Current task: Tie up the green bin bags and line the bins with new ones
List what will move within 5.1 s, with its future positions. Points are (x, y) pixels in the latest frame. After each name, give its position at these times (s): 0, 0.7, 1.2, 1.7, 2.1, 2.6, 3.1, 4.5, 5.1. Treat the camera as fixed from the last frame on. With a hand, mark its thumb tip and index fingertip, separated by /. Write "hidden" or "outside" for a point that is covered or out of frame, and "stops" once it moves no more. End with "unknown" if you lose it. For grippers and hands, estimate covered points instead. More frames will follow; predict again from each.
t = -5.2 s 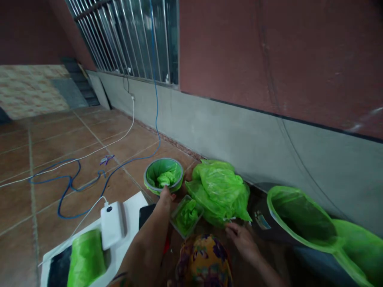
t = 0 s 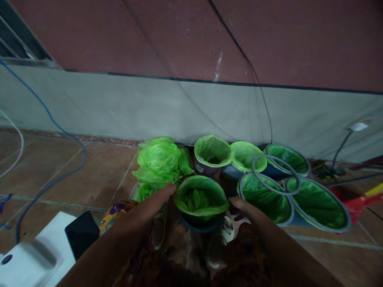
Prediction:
green drawstring bin bag: (201, 199) (202, 199) (204, 200) (201, 196) (202, 199) (202, 199) (202, 194) (192, 192) (193, 193)
right hand: (227, 196)/(229, 198) (228, 181)/(229, 180) (220, 185)/(221, 186) (229, 181)/(228, 179) (224, 183)/(222, 180) (226, 182)/(224, 181) (225, 175)/(224, 170) (209, 215)/(197, 206) (204, 207)/(199, 200)

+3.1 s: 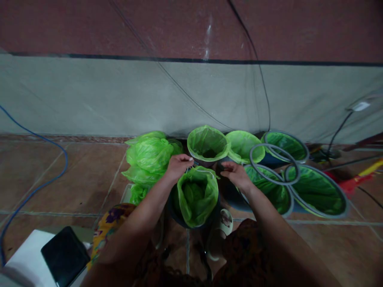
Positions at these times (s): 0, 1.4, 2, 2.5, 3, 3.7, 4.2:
green drawstring bin bag: (197, 195) (186, 194) (187, 194) (188, 193) (186, 194) (189, 192) (193, 191)
left hand: (194, 162)/(193, 163) (177, 151)/(177, 157) (181, 156)/(183, 162) (184, 157)/(186, 162) (186, 153)/(187, 160) (208, 160)/(209, 161) (204, 167)/(205, 170)
right hand: (221, 172)/(221, 166) (206, 215)/(193, 206) (201, 206)/(195, 198) (201, 200)/(195, 193) (206, 177)/(203, 176) (194, 174)/(196, 175) (219, 154)/(220, 155)

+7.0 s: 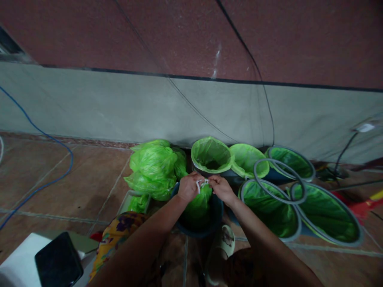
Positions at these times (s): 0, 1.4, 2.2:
left hand: (205, 181)/(204, 186) (198, 177)/(200, 181) (208, 179)/(207, 183)
right hand: (209, 181)/(207, 184) (223, 186)/(225, 193) (203, 184)/(202, 183)

